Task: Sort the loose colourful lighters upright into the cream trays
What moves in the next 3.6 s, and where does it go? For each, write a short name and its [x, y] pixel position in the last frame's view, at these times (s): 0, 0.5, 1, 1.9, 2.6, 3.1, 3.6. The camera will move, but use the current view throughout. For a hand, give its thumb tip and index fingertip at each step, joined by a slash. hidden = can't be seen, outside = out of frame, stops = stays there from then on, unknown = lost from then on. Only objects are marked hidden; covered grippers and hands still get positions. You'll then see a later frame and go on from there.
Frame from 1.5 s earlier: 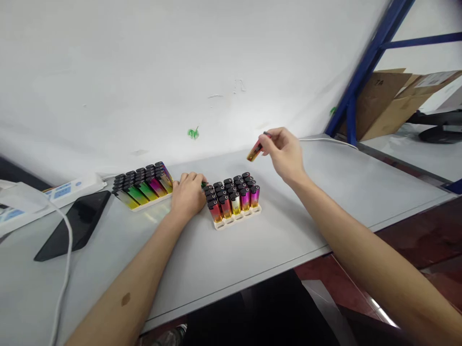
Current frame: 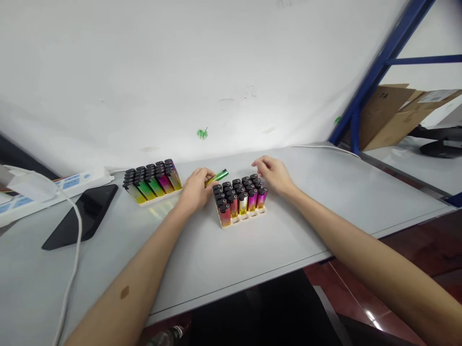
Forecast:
green-gold gradient lighter: [218, 177] [229, 180] [267, 163] [265, 164] [268, 164] [265, 164] [268, 159]
left hand: [215, 182]/[215, 179] [218, 187]/[224, 181] [213, 193]/[220, 186] stops
right hand: [257, 162]/[252, 168] [239, 178]/[236, 177] [263, 151]/[264, 157] [263, 149]/[258, 162] [268, 152]/[268, 168] [268, 152]/[262, 168] [267, 151]/[266, 155]

